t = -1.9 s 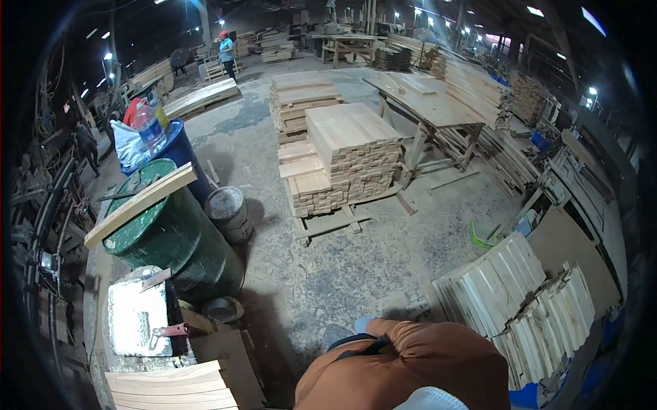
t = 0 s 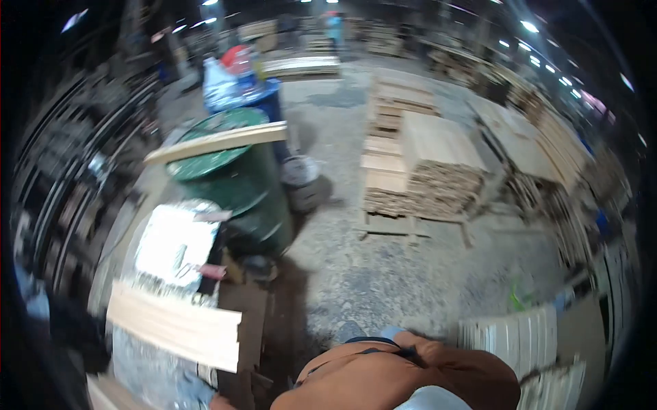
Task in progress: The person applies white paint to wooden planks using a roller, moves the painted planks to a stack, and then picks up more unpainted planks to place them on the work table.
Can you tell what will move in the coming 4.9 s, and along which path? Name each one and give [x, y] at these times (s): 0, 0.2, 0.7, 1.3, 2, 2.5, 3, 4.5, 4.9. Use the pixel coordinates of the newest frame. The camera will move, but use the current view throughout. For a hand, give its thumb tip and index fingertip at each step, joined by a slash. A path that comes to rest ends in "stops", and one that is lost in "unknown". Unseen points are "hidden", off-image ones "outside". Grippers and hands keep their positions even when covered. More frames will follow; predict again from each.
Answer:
paint roller with red handle: [190, 268] [190, 268] [190, 268] [190, 268] [190, 268] [185, 264] [170, 254] [176, 249] [176, 253]
left hand: [185, 369]/[178, 371] [186, 372]/[185, 375] [186, 371]/[185, 374] [178, 357]/[175, 354] [182, 355]/[169, 349] stops
right hand: [379, 341]/[381, 339] [382, 341]/[383, 336] [378, 336]/[381, 335] [351, 320]/[354, 315] [244, 362]/[219, 340] [215, 283]/[200, 261] [179, 256]/[168, 254] [180, 250]/[176, 246] [179, 254]/[183, 250]

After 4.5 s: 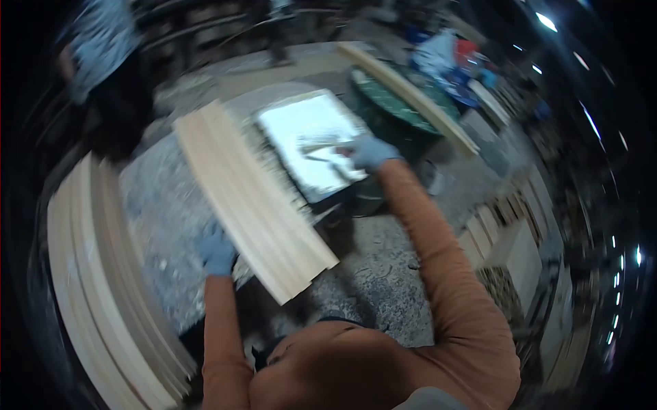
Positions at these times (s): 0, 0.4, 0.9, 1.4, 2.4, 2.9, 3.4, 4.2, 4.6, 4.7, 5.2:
paint roller with red handle: [326, 148] [319, 149] [321, 145] [332, 148] [192, 121] [290, 245] [215, 113] [194, 115] [211, 166] [190, 133] [214, 178]
left hand: [230, 233]/[222, 219] [228, 232]/[221, 219] [226, 231]/[220, 217] [225, 232]/[221, 217] [225, 235]/[219, 220] [226, 234]/[218, 217] [224, 235]/[216, 218] [223, 234]/[215, 217] [223, 234]/[215, 217] [223, 234]/[215, 217] [191, 239]/[177, 226]
right hand: [345, 159]/[340, 150] [338, 161]/[340, 160] [344, 176]/[339, 158] [354, 188]/[348, 163] [192, 138]/[195, 132] [316, 291]/[313, 269] [210, 129]/[215, 123] [191, 136]/[193, 131] [216, 192]/[213, 173] [190, 155]/[192, 146] [226, 220]/[224, 202]

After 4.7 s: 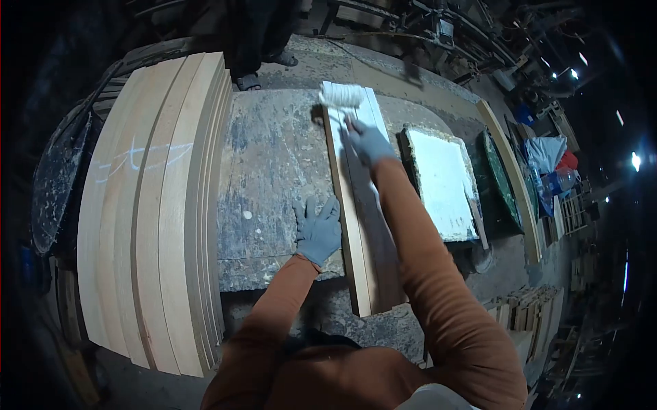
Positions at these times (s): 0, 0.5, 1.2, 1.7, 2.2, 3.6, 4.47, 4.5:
paint roller with red handle: [342, 106] [355, 175] [385, 276] [369, 97] [396, 222] [366, 121] [389, 312] [389, 318]
left hand: [336, 224]/[336, 203] [302, 211]/[297, 191] [338, 231]/[338, 211] [337, 227]/[339, 210] [339, 229]/[340, 214] stops
right hand: [349, 132]/[350, 123] [363, 219]/[365, 199] [391, 328]/[399, 306] [368, 111]/[370, 109] [404, 277]/[408, 259] [369, 149]/[367, 143] [395, 359]/[401, 338] [397, 362]/[403, 342]

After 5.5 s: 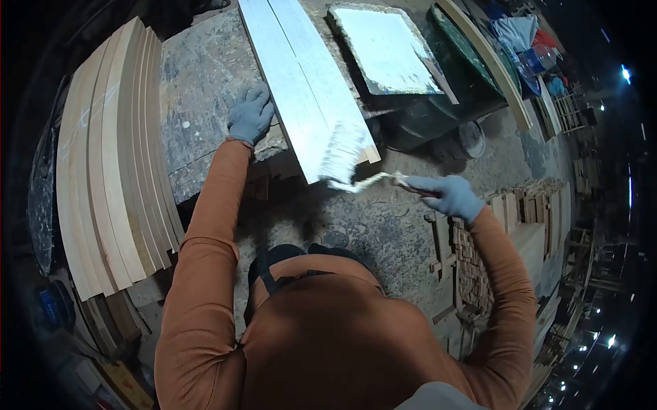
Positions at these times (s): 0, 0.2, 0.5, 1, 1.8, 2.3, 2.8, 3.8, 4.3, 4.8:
paint roller with red handle: [357, 169] [360, 170] [373, 176] [310, 39] [323, 70] [411, 188] [329, 175] [276, 27] outside [289, 12]
right hand: [425, 199]/[411, 178] [432, 191]/[420, 177] [427, 217]/[417, 194] [328, 67]/[329, 56] [347, 109]/[346, 92] [463, 225]/[459, 201] [412, 174]/[389, 159] [292, 50]/[292, 39] [263, 9]/[260, 5] [304, 30]/[303, 22]

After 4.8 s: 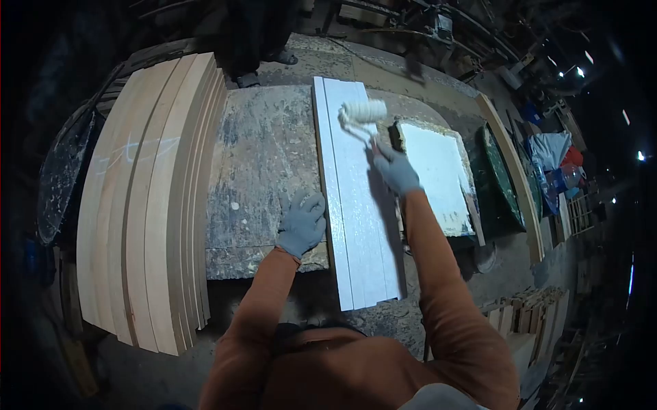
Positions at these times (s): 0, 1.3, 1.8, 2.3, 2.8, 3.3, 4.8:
paint roller with red handle: [363, 122] [417, 321] [439, 212] [440, 218] stops
left hand: [321, 219]/[323, 204] [323, 218]/[324, 201] [321, 219]/[322, 202] [323, 222]/[324, 205] [325, 222]/[326, 204] [297, 312]/[295, 295] [336, 329]/[334, 318]
right hand: [376, 157]/[376, 142] [424, 374]/[435, 352] [448, 250]/[451, 238] [378, 354]/[381, 353] [349, 344]/[353, 341] [358, 378]/[366, 372] [349, 391]/[348, 389]

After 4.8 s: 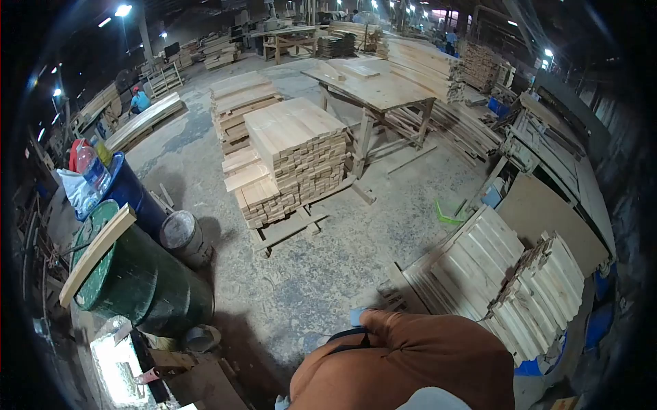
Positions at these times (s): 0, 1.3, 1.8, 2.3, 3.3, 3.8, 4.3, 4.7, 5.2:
left hand: [285, 387]/[279, 389] outside outside outside [281, 390]/[280, 392] [269, 311]/[267, 314] [241, 278]/[238, 282] [242, 200]/[239, 203] [252, 210]/[253, 214]
right hand: [351, 324]/[351, 323] [355, 347]/[355, 344] [345, 350]/[345, 345] [322, 348]/[323, 344] [360, 315]/[364, 312] [345, 259]/[347, 263] [320, 224]/[323, 225] [308, 196]/[309, 201] [301, 177]/[305, 178]

